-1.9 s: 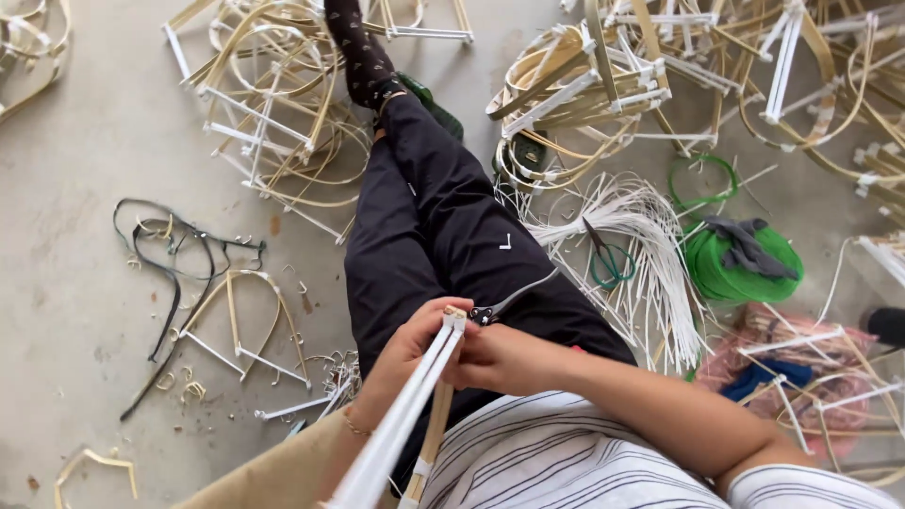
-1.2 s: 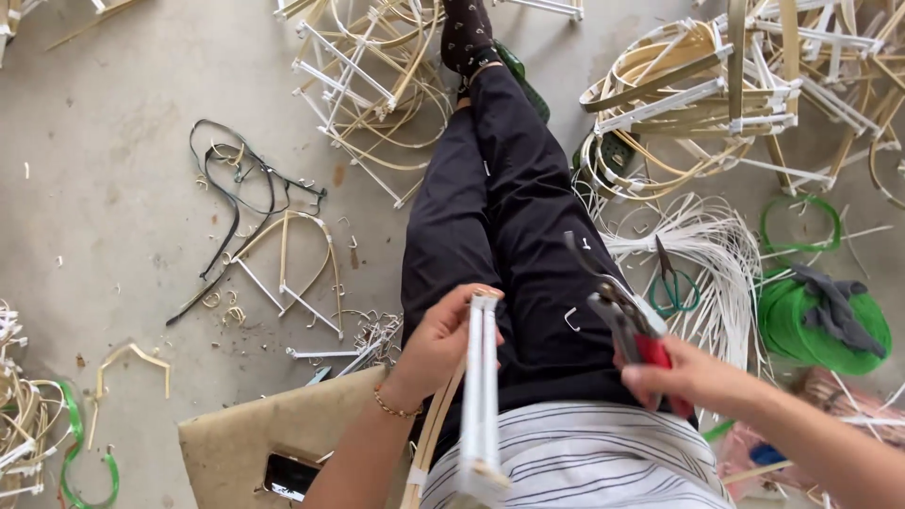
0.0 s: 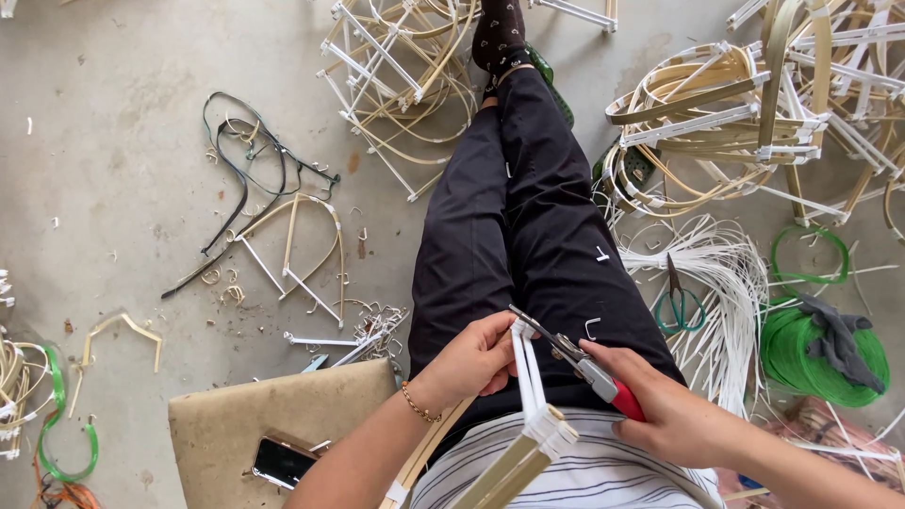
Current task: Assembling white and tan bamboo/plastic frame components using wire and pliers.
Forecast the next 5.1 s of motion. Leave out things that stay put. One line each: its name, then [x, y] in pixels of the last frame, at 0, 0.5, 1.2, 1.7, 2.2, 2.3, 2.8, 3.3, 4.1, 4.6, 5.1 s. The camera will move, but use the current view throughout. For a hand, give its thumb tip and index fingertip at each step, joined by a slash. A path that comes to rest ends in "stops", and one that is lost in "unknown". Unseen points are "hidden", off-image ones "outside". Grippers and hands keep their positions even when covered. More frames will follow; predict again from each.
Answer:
red-handled pruning shears: [587, 368] [573, 349] [563, 376] [569, 354] stops
U-shaped bamboo frame with white crossbar: [495, 431] [481, 417] [453, 262] [416, 35] stops
U-shaped bamboo frame with white crossbar: [792, 82] [792, 82] [792, 82] [792, 82] [788, 94] [764, 105] [836, 75] [538, 285] [533, 333] [543, 333] [540, 329]
single-strip bamboo frame with white crossbar: hidden hidden hidden [693, 110] [693, 110] [693, 110] [714, 87] [688, 5] stops
left hand: [523, 336]/[537, 340] [515, 327]/[529, 331] [377, 184]/[385, 178] [489, 255]/[463, 216] [492, 256]/[475, 223] [493, 255]/[476, 222] [488, 247]/[473, 217] [473, 220]/[474, 190] [449, 267]/[451, 246] [467, 276]/[462, 252] [453, 279]/[462, 269]
right hand: [617, 430]/[579, 336] [596, 392]/[569, 343] [582, 403]/[558, 351] [721, 165]/[745, 140] [748, 172]/[769, 162] [741, 165]/[776, 144] [804, 164]/[797, 163] [652, 315]/[621, 302] [646, 288]/[616, 295] [660, 278]/[622, 274] [634, 316]/[628, 269]

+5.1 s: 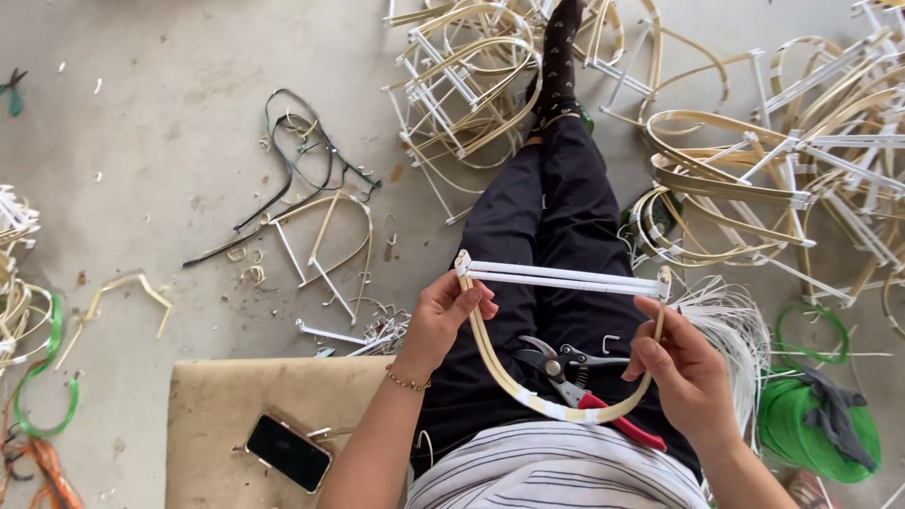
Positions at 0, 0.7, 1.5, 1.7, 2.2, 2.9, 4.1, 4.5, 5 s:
U-shaped bamboo frame with white crossbar: [563, 336] [670, 296] [515, 159] [506, 121] stops
U-shaped bamboo frame with white crossbar: [721, 158] [721, 158] [721, 158] [721, 158] [707, 155] [722, 235] [611, 267] [617, 258] [616, 252]
left hand: [477, 287]/[484, 281] [512, 341]/[513, 306] [462, 210]/[460, 191] [477, 187]/[445, 151] [500, 288]/[487, 252] [567, 262]/[536, 205] [542, 240]/[543, 213] [575, 258]/[578, 210] [563, 234]/[566, 218]
right hand: [643, 344]/[640, 301] [754, 318]/[734, 291] [754, 257]/[758, 229] [705, 265]/[708, 252] [692, 186]/[706, 168] [789, 318]/[777, 315] [636, 277]/[644, 256] [653, 270]/[664, 235] [642, 253]/[642, 228]

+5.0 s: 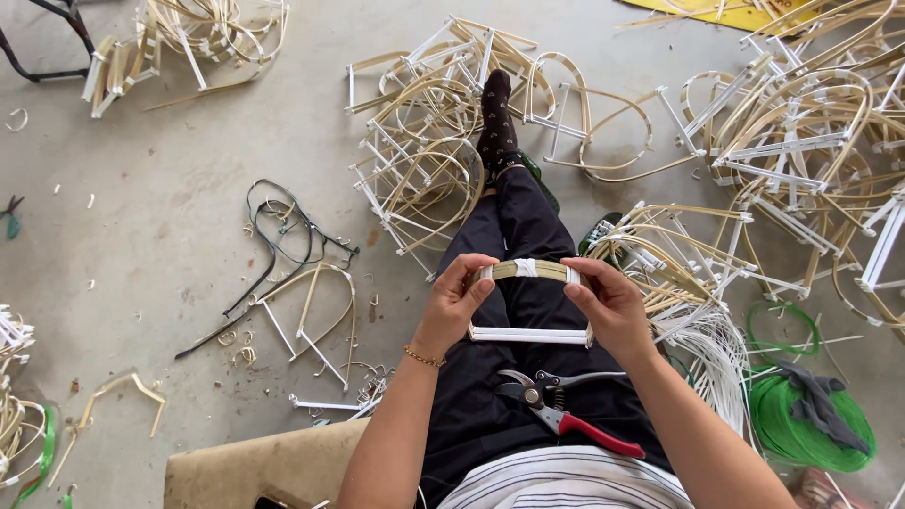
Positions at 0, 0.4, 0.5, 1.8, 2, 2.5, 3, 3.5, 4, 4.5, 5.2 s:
red-handled pruning shears: [552, 403] [552, 403] [552, 403] [552, 403] [536, 395] [597, 396] [578, 414] [568, 418] [573, 326] [558, 349] [543, 380]
U-shaped bamboo frame with white crossbar: [530, 290] [529, 260] [538, 275] [499, 354] [438, 345] [423, 463] [495, 465] [493, 484] [460, 386] [466, 460] [483, 452]
left hand: [492, 281]/[494, 267] [476, 285]/[487, 266] [518, 369]/[525, 364] [421, 294]/[427, 297] [365, 271]/[380, 278] [462, 360]/[476, 354] [495, 373]/[508, 368] [498, 384]/[509, 386] [413, 322]/[416, 291] [481, 351]/[497, 349] [498, 445]/[504, 445]
right hand: [567, 287]/[564, 264] [638, 269]/[622, 258] [643, 267]/[594, 280] [574, 398]/[574, 343] [555, 421]/[548, 353] [619, 428]/[617, 414] [598, 477]/[569, 391] [581, 463]/[564, 410] [551, 375]/[550, 339] [572, 391]/[557, 338] [528, 433]/[543, 462]

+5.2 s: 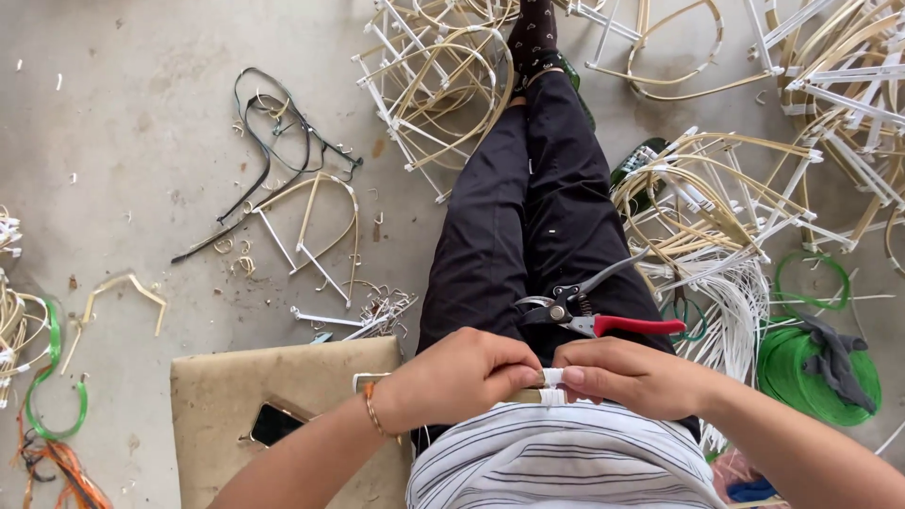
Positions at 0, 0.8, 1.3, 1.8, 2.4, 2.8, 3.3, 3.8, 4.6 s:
red-handled pruning shears: [580, 311] [580, 311] [585, 308] [641, 306] [617, 350] [591, 328] [553, 342] [562, 347] [562, 347]
U-shaped bamboo frame with white crossbar: [516, 389] [481, 401] [495, 335] [462, 362] [523, 399] [503, 381] [399, 90] [421, 148] [421, 148]
U-shaped bamboo frame with white crossbar: hidden hidden hidden hidden hidden hidden hidden [685, 213] [623, 295]
left hand: [531, 380]/[536, 378] [535, 405]/[530, 394] [521, 310]/[531, 269] [491, 256]/[513, 235] [543, 313]/[557, 305] [532, 306]/[546, 303] [363, 127]/[368, 134] [511, 279]/[500, 240] [591, 309]/[602, 271]
right hand: [566, 371]/[575, 397] [547, 391]/[559, 401] [616, 344]/[610, 262] [630, 364]/[626, 337] [624, 409]/[600, 318] [606, 369]/[588, 326] [588, 386]/[577, 318] [690, 194]/[696, 197] [705, 302]/[690, 311]

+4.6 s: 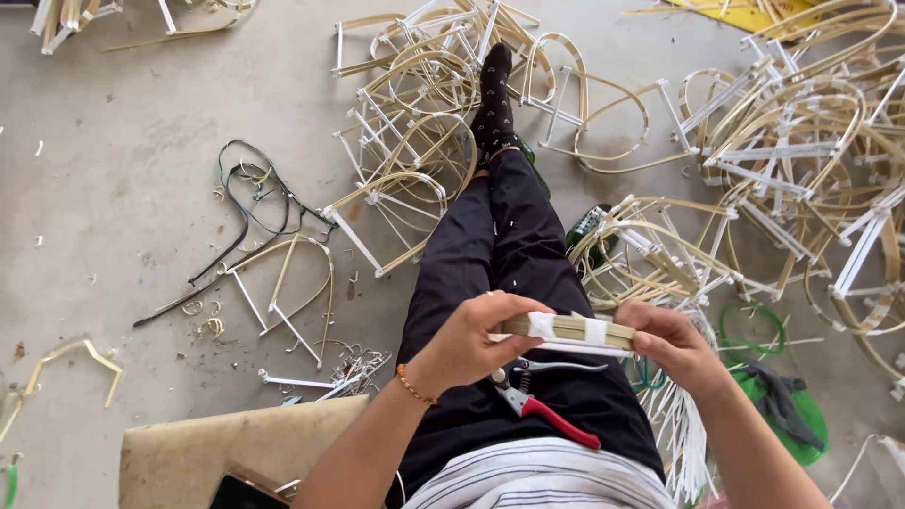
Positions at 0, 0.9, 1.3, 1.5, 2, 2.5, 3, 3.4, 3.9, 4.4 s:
U-shaped bamboo frame with white crossbar: [568, 334] [545, 345] [541, 341] [545, 344] [571, 283] [538, 330] [527, 337] [477, 292] [416, 380] [415, 389]
left hand: [538, 344]/[546, 311] [518, 336]/[513, 355] [533, 332]/[524, 351] [534, 333]/[524, 350] [538, 347]/[545, 338] [478, 298]/[436, 247] [440, 276]/[419, 249] [500, 300]/[487, 254] [447, 337]/[470, 330] [462, 320]/[470, 325]
right hand: [640, 337]/[630, 348] [560, 352]/[555, 339] [535, 359]/[542, 327] [540, 357]/[546, 328] [680, 310]/[650, 306] [605, 326]/[593, 290] [588, 360]/[577, 311] [487, 356]/[483, 309] [482, 371]/[473, 331] [461, 380]/[476, 367]

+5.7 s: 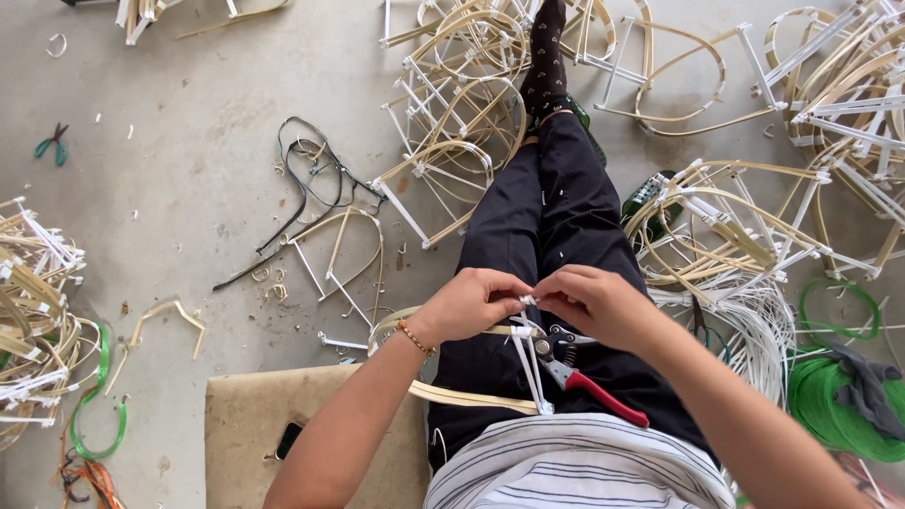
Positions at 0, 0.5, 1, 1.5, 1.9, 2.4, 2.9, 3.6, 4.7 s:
U-shaped bamboo frame with white crossbar: [460, 361] [468, 362] [467, 356] [475, 359] [474, 359] [476, 354] [472, 351] [479, 353] [492, 311]
left hand: [521, 306]/[530, 295] [536, 333]/[549, 318] [525, 309]/[538, 299] [528, 307]/[528, 295] [537, 302]/[544, 286] [530, 306]/[541, 297] [533, 303]/[543, 293] [542, 297]/[548, 286] [550, 281]/[550, 271]
right hand: [547, 299]/[542, 283] [585, 345]/[585, 338] [551, 307]/[543, 299] [549, 303]/[544, 316] [565, 277]/[564, 290] [572, 268]/[572, 270] [550, 275]/[542, 282] [546, 249]/[545, 263] [569, 276]/[562, 269]

